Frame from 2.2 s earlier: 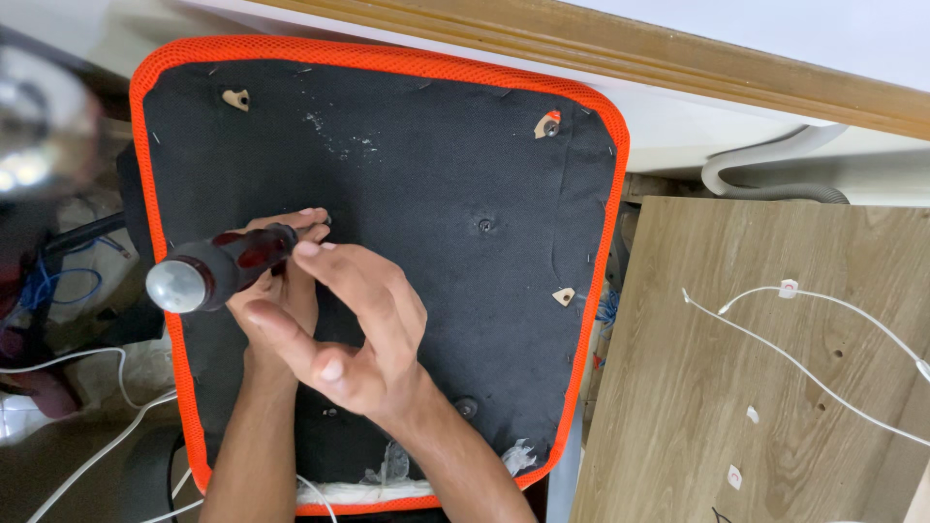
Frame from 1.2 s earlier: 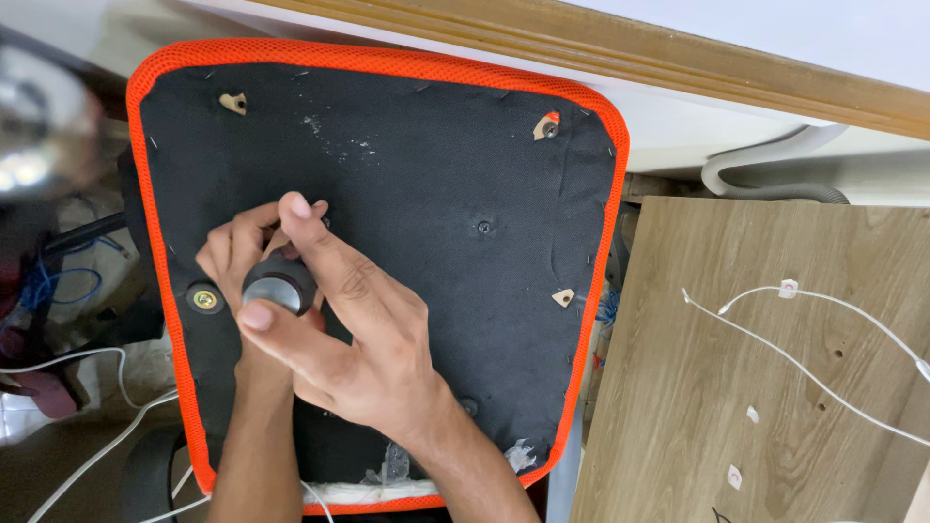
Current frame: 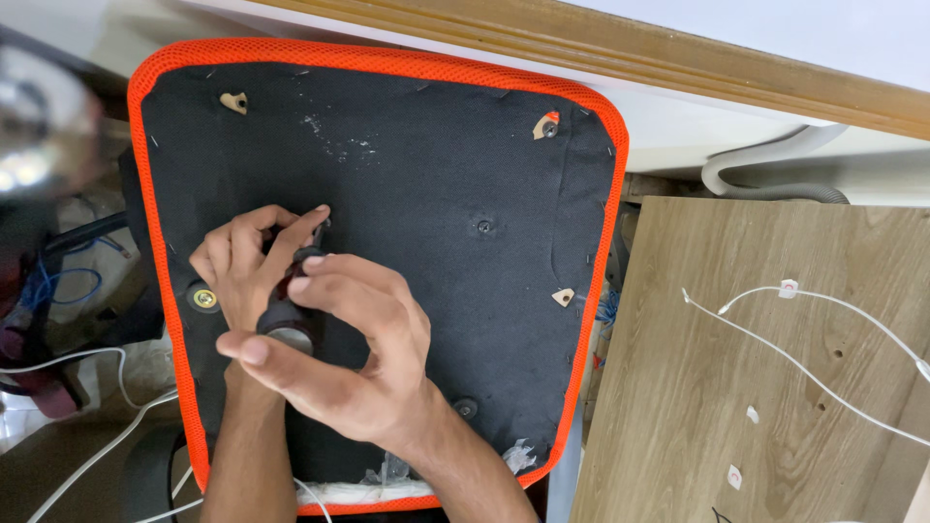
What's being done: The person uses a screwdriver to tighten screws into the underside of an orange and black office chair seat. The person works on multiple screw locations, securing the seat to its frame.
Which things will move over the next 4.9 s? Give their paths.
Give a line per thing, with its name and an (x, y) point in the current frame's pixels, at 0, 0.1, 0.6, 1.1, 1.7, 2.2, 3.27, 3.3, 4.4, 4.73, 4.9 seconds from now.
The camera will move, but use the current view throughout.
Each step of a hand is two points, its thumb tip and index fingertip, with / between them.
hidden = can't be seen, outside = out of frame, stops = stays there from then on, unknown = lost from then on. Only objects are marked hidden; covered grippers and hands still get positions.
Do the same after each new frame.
black and red screwdriver with silver cap: (298, 305) (303, 307) (315, 285) (297, 305) (305, 306) (299, 318) (396, 245) (396, 245) (361, 248) (360, 243) (387, 246)
right hand: (228, 348)/(242, 342) (250, 342)/(254, 337) (282, 315)/(286, 312) (263, 333)/(264, 335) (270, 344)/(278, 342) (236, 362)/(275, 364) (366, 234)/(402, 202) (366, 233)/(400, 201) (346, 248)/(357, 217) (349, 245)/(357, 217) (368, 251)/(349, 217)

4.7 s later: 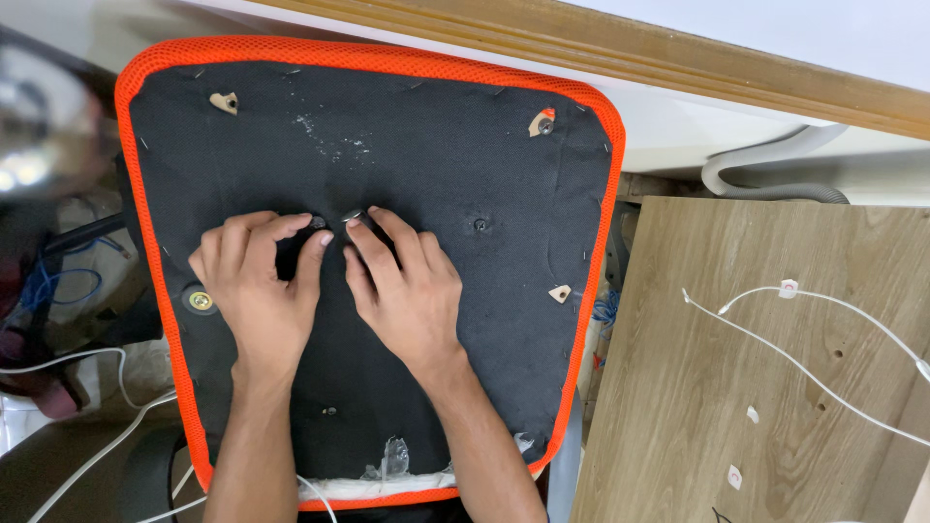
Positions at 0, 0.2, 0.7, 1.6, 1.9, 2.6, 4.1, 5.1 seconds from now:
black and red screwdriver with silver cap: (359, 244) (387, 247) (398, 230) stops
right hand: (348, 246)/(357, 218) (367, 252)/(349, 219) (374, 255)/(337, 232) (375, 255)/(339, 229) (374, 254)/(340, 232) (370, 252)/(342, 231) (366, 255)/(345, 231) (358, 257)/(343, 223)

